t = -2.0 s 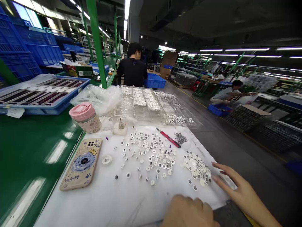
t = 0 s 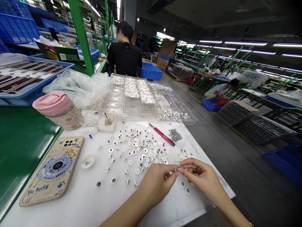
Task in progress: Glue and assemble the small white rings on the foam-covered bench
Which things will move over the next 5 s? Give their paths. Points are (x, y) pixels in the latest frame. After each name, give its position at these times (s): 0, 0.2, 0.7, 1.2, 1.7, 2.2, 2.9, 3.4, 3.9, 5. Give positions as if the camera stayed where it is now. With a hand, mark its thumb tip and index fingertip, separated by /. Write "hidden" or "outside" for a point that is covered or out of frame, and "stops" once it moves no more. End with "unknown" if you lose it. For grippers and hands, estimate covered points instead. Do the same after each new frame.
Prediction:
small white ring: (177, 170) (175, 165) (166, 157) (160, 148) (158, 148) (160, 149) (161, 150) (162, 150) (163, 149) (160, 151)
tiny metal pin: hidden hidden hidden (196, 134) (160, 147) (162, 147) (162, 148) hidden hidden hidden
left hand: (177, 174)/(186, 169) (173, 166)/(177, 165) (168, 155)/(167, 157) (159, 147)/(159, 149) (158, 146)/(158, 147) (161, 147)/(160, 149) (160, 146)/(164, 150) (161, 146)/(165, 153) (163, 149)/(165, 150) (158, 145)/(162, 153)
right hand: (178, 170)/(178, 166) (188, 156)/(188, 155) (185, 139)/(180, 139) (198, 134)/(197, 131) (165, 149)/(160, 146) (167, 153)/(162, 149) (169, 155)/(161, 148) (167, 154)/(162, 146) (167, 152)/(162, 146) (180, 136)/(178, 130)

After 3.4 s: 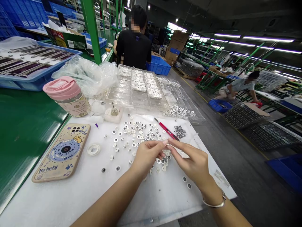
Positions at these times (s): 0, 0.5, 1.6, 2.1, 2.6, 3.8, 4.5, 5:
white plastic glue bottle: hidden hidden (190, 131) (202, 136) (197, 139) (197, 139) (199, 139) (199, 138)
right hand: (173, 149)/(169, 140) (173, 147)/(168, 141) (188, 132)/(185, 126) (198, 132)/(190, 132) (191, 135)/(184, 137) (191, 135)/(184, 140) (194, 136)/(185, 138) (195, 135)/(186, 137)

